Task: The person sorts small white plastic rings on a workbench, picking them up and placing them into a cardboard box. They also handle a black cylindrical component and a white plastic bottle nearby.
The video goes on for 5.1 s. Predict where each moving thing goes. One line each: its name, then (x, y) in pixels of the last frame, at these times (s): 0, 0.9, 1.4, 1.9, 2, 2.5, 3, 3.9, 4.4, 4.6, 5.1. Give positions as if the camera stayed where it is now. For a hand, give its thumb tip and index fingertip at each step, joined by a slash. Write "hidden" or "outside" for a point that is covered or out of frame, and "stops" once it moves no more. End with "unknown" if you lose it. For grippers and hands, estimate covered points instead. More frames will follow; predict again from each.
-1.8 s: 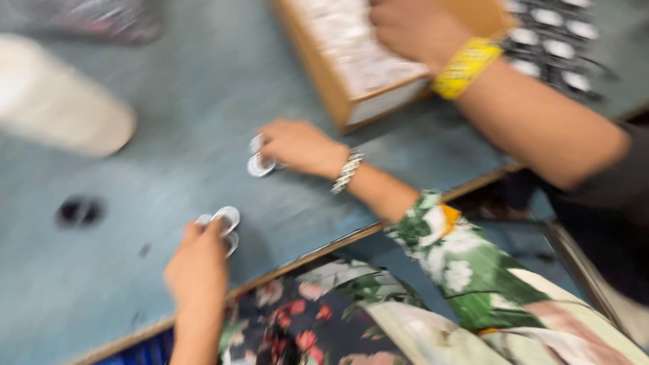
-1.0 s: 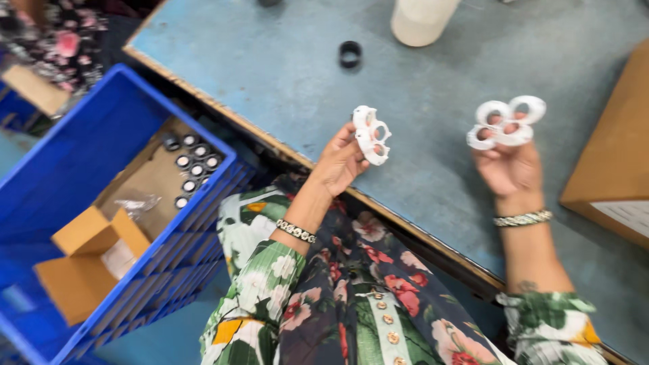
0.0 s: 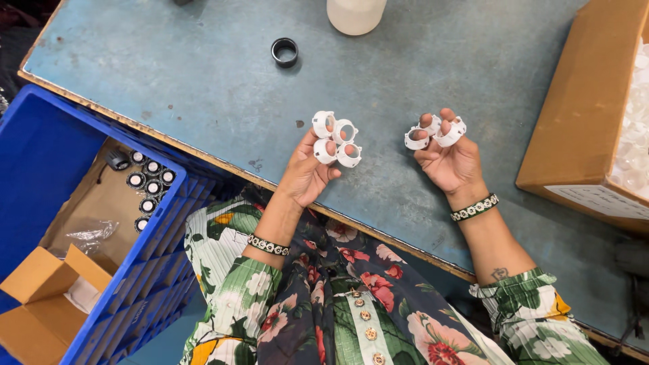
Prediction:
bunch of white plastic rings: (336, 140) (316, 150) (314, 157) (316, 155) (317, 155) (308, 147) (344, 181) (349, 173) (346, 172) (347, 173) (346, 183)
bunch of white plastic rings: (435, 132) (495, 129) (528, 133) (560, 140) (552, 137) (498, 138) (486, 136) (456, 133) (454, 135) (455, 137) (459, 152)
left hand: (330, 144)/(333, 122) (295, 142)/(315, 131) (304, 158)/(304, 150) (291, 140)/(319, 136) (290, 140)/(319, 136) (289, 134)/(301, 128) (371, 184)/(380, 172) (370, 180)/(378, 167) (366, 183)/(379, 168) (361, 193)/(376, 171) (365, 197)/(377, 181)
right hand: (449, 128)/(448, 114) (531, 111)/(482, 101) (502, 123)/(504, 113) (506, 141)/(567, 92) (502, 138)/(556, 88) (456, 140)/(473, 113) (450, 141)/(459, 127) (435, 147)/(433, 133) (434, 147)/(435, 135) (432, 145)/(438, 144) (437, 161)/(443, 162)

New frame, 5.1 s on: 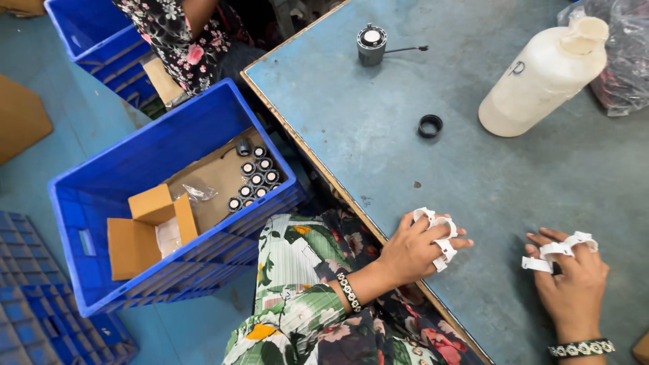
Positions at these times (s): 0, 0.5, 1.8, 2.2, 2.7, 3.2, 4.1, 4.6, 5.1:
bunch of white plastic rings: (558, 250) (548, 250) (548, 230) (549, 233) (549, 236) (562, 240) (553, 235) (558, 240) (569, 245)
left hand: (449, 253)/(469, 243) (446, 253)/(458, 247) (435, 245)/(454, 240) (438, 243)/(456, 241) (454, 245)/(462, 238) (458, 251)/(464, 235) (454, 244)/(467, 232) (456, 246)/(467, 234) (455, 260)/(454, 251)
right hand: (530, 250)/(535, 253) (523, 254)/(526, 253) (532, 237)/(537, 234) (531, 238)/(536, 232) (523, 239)/(536, 229) (537, 237)/(537, 226) (531, 236)/(536, 227) (527, 235)/(539, 234) (535, 243)/(550, 245)

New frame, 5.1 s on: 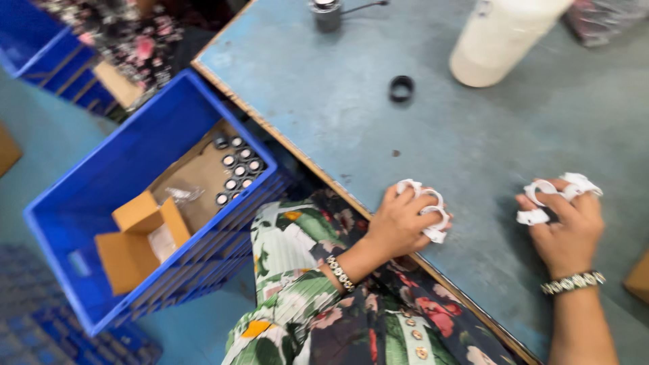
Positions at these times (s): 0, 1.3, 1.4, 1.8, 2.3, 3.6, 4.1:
bunch of white plastic rings: (553, 197) (540, 192) (544, 190) (548, 192) (530, 196) (612, 190) (589, 198)
right hand: (520, 199)/(534, 199) (529, 206)/(524, 199) (531, 205)/(525, 198) (543, 206)/(531, 200) (526, 206)/(517, 200) (611, 204)/(626, 198) (607, 198)/(608, 202)

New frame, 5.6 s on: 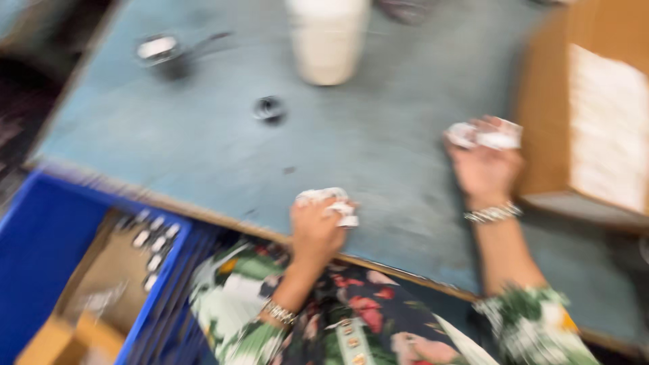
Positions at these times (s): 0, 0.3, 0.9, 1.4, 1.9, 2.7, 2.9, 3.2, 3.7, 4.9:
bunch of white plastic rings: (331, 204) (327, 206) (346, 181) (361, 183) (354, 190) (386, 128) (395, 117) (396, 122) stops
bunch of white plastic rings: (484, 135) (452, 142) (421, 153) (402, 179) (386, 183) hidden hidden hidden hidden hidden
left hand: (345, 217)/(347, 205) (344, 216)/(351, 204) (341, 175)/(352, 164) (350, 172)/(375, 160) (345, 176)/(367, 165) (372, 112)/(382, 99) (378, 105)/(389, 91) (378, 110)/(388, 100) (385, 105)/(400, 95) (393, 105)/(402, 98)
right hand: (500, 141)/(496, 127) (460, 140)/(444, 135) (417, 165)/(412, 160) (398, 190)/(391, 181) (386, 203)/(378, 191) (447, 143)/(448, 130) (440, 148)/(440, 135) (442, 150)/(444, 139) (421, 166)/(426, 160) (469, 210)/(489, 187)

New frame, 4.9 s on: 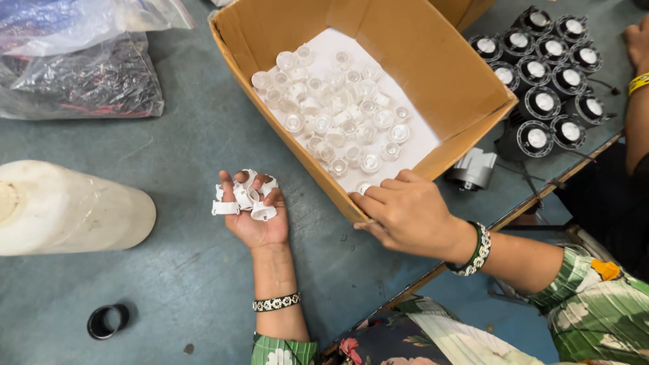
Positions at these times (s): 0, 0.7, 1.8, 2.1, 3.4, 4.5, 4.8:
bunch of white plastic rings: (244, 196) (252, 181) (243, 187) (237, 187) (230, 225) (260, 278) (259, 273)
black cylindrical component with wire: (472, 169) (472, 169) (472, 169) (472, 169) (472, 169) (472, 169) (461, 153)
left hand: (223, 187)/(223, 176) (226, 177)/(230, 161) (219, 185)/(225, 166) (214, 181)/(223, 170) (232, 209)/(237, 200) (270, 266)/(262, 261) (271, 263)/(262, 258)
right hand: (360, 227)/(355, 197) (288, 246)/(269, 228) (272, 204)/(272, 193) (273, 191)/(271, 182) (249, 193)/(257, 196) (475, 145)/(499, 106) (475, 166)/(454, 142)

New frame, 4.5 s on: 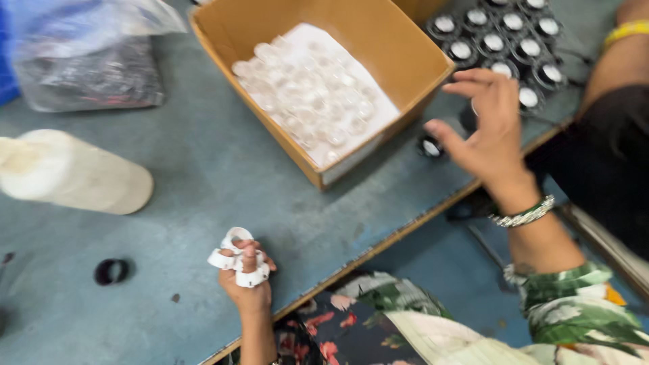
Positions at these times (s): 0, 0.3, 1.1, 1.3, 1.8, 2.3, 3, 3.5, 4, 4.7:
cardboard box of clear lenses: (319, 81) (319, 81) (319, 81) (324, 74) (334, 89) (341, 98) (320, 72) (295, 56) stops
black cylindrical component with wire: (434, 144) (432, 141) (452, 140) stops
cardboard box of black rings: (418, 9) (418, 9) (418, 9) (418, 9) (418, 9) (418, 9) (418, 9) outside outside (320, 32)
right hand: (426, 128)/(443, 88) (449, 155)/(424, 131) (399, 158)/(424, 106) (372, 154)/(374, 134) (376, 179)/(368, 181) (379, 187)/(369, 195) (336, 151)/(340, 134) outside outside (437, 90)/(429, 91)

